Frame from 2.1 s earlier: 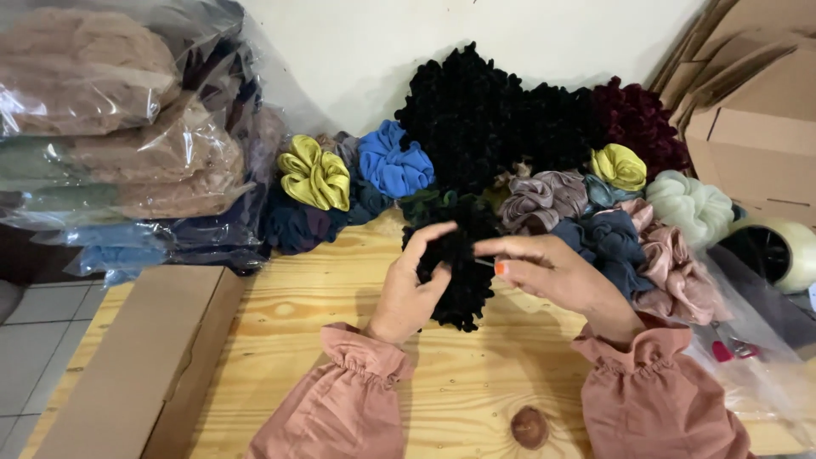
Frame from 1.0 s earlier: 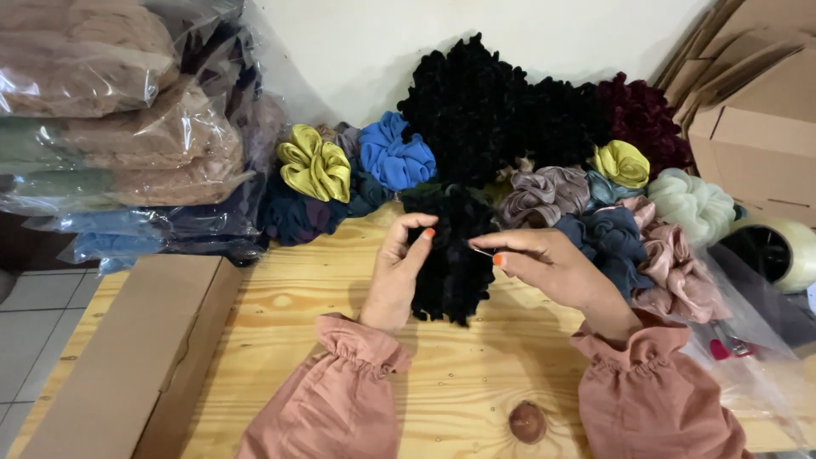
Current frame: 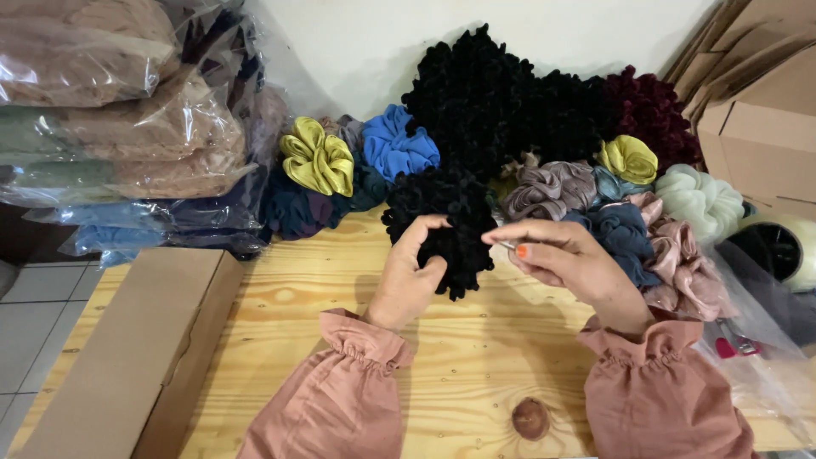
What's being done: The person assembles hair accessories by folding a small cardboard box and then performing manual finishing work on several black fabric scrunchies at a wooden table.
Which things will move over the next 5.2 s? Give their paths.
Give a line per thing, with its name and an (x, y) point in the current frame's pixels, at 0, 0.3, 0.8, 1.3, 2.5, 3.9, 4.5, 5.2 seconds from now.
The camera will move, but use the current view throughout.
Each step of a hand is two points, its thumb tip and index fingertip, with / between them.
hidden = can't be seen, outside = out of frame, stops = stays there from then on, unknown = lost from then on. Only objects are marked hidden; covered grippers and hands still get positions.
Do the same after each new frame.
black ruffled scrunchie: (444, 242) (444, 247) (453, 244) (456, 264) (448, 258) (456, 258) (448, 254) (448, 250)
small metal thread snips: (509, 246) (492, 250) (483, 250) (491, 246) (495, 246) (491, 248) (479, 245) (483, 245)
left hand: (436, 259)/(451, 220) (444, 235)/(448, 237) (470, 258)/(464, 220) (441, 254)/(446, 218) (433, 254)/(419, 236) (453, 242)/(436, 236) (442, 239)/(428, 237) (439, 254)/(435, 207)
right hand: (520, 251)/(493, 237) (503, 255)/(479, 240) (497, 253)/(473, 243) (508, 252)/(478, 229) (505, 244)/(470, 241) (504, 253)/(477, 235) (490, 252)/(470, 234) (495, 250)/(472, 235)

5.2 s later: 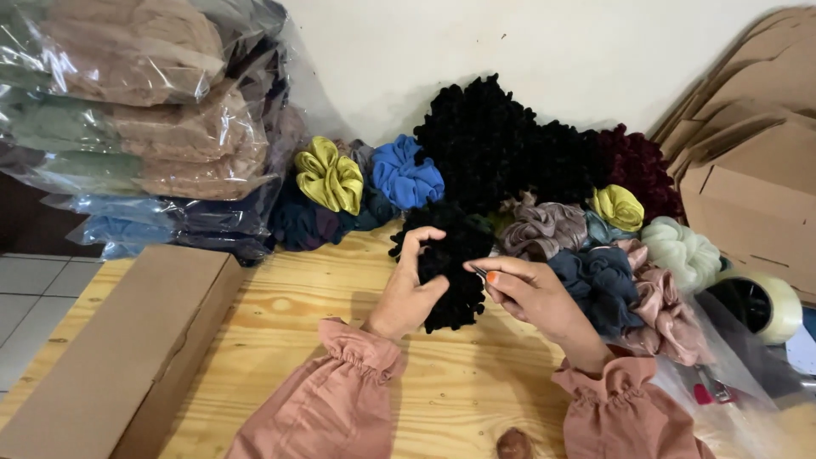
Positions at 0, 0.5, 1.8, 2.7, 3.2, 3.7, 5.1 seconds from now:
black ruffled scrunchie: (449, 274) (443, 276) (450, 281) (458, 286) stops
small metal thread snips: (482, 273) (476, 282) (477, 292) (491, 280) (491, 276) (503, 273) (506, 267)
left hand: (440, 277)/(440, 232) (436, 250)/(425, 254) (439, 264)/(429, 257) (453, 276)/(438, 268) (452, 282)/(431, 250) (450, 282)/(456, 258) (451, 283)/(460, 266)
right hand: (493, 278)/(472, 263) (487, 289)/(462, 269) (489, 297)/(465, 273) (503, 285)/(480, 271) (504, 281)/(481, 267) (515, 280)/(492, 261) (515, 271)/(493, 255)

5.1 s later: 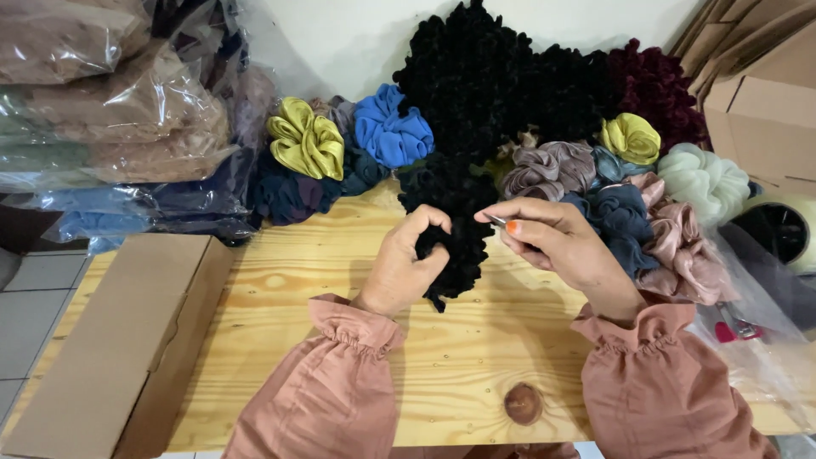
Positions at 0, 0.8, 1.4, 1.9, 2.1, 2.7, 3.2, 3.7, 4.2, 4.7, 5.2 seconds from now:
small metal thread snips: (500, 222) (501, 216) (488, 229) (491, 227) (500, 221) (489, 226) (484, 229) (502, 223) (491, 229) (493, 228) (481, 235)
left hand: (443, 245)/(451, 226) (442, 243)/(430, 228) (441, 249)/(444, 233) (434, 234)/(415, 220) (442, 236)/(430, 190) (436, 251)/(434, 186) (444, 229)/(420, 233) (435, 239)/(446, 208) (444, 250)/(456, 241) (437, 237)/(441, 230) (453, 242)/(430, 249)
right hand: (510, 225)/(484, 211) (513, 221)/(488, 205) (501, 233)/(474, 215) (505, 235)/(481, 224) (513, 228)/(487, 211) (502, 231)/(474, 216) (493, 231)/(469, 221) (510, 225)/(482, 214) (501, 232)/(477, 222) (505, 231)/(482, 219) (492, 237)/(470, 224)

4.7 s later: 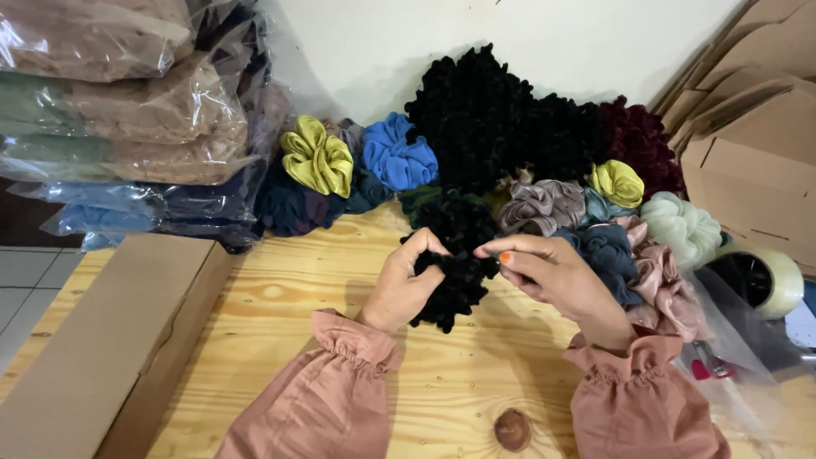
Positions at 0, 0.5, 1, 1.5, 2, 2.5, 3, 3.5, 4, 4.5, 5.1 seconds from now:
black ruffled scrunchie: (450, 272) (450, 275) (448, 245) (447, 259) (450, 256) (452, 265) (454, 257) (455, 264) (454, 261) (461, 260) (460, 266)
small metal thread snips: (495, 255) (483, 261) (504, 248) (470, 273) (484, 264) (481, 265) (515, 254) (493, 262) (494, 259) (503, 253) (516, 249)
left hand: (440, 259)/(445, 253) (455, 265)/(433, 270) (439, 261)/(430, 253) (450, 252)/(427, 225) (444, 257)/(424, 186) (447, 254)/(435, 217) (443, 271)/(451, 229) (456, 259)/(447, 265) (448, 274)/(445, 262) (448, 273)/(438, 197) (449, 260)/(443, 256)
right hand: (506, 258)/(484, 246) (493, 263)/(473, 250) (516, 255)/(492, 232) (482, 275)/(465, 253) (495, 267)/(476, 257) (497, 272)/(474, 258) (525, 262)/(501, 247) (504, 264)/(481, 253) (504, 264)/(484, 254) (514, 260)/(489, 248) (528, 256)/(501, 241)

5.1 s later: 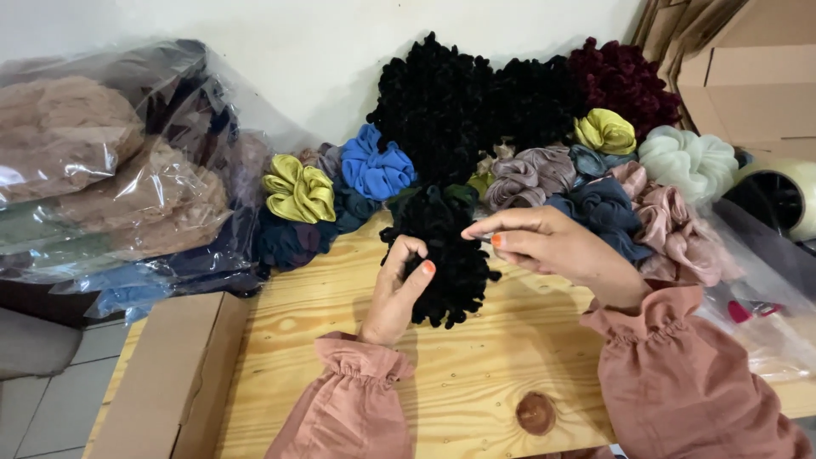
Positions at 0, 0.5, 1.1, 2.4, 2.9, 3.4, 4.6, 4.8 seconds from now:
black ruffled scrunchie: (441, 265) (443, 262) (444, 260) (446, 270) (442, 265) (453, 279) (438, 269) (438, 271)
small metal thread snips: (487, 237) (477, 245) (474, 246) (481, 235) (479, 248) (474, 249) (460, 265) (465, 257)
left hand: (429, 262)/(423, 259) (432, 273)/(420, 259) (430, 278)/(412, 217) (435, 266)/(421, 216) (421, 276)/(423, 261) (441, 280)/(434, 269) (420, 252)/(411, 257) (426, 249)/(410, 259)
right hand: (499, 242)/(471, 232) (492, 246)/(466, 240) (484, 244)/(463, 239) (492, 237)/(467, 228) (492, 252)/(462, 245) (486, 248)/(466, 241) (478, 267)/(451, 254) (483, 259)/(456, 247)

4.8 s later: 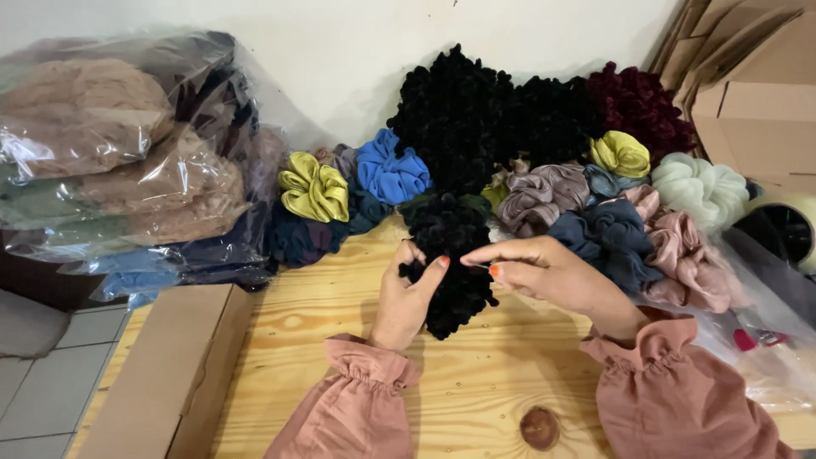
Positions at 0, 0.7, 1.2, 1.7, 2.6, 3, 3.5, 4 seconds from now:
black ruffled scrunchie: (451, 278) (451, 275) (455, 280) (453, 274) (459, 276) (456, 281) (455, 271) (441, 252)
small metal thread snips: (482, 266) (484, 258) (495, 249) (491, 254) (495, 245) (485, 256) stops
left hand: (441, 256)/(424, 264) (440, 266)/(418, 231) (449, 278)/(457, 261) (449, 267)/(431, 269) (451, 277)/(447, 254) (443, 269)/(427, 275) (446, 280)/(436, 262) (433, 267)/(414, 267)
right hand: (500, 270)/(473, 255) (496, 259)/(472, 252) (505, 252)/(483, 241) (503, 255)/(479, 246) (505, 246)/(480, 235) (497, 256)/(475, 248) (498, 259)/(476, 251) (503, 258)/(480, 248)

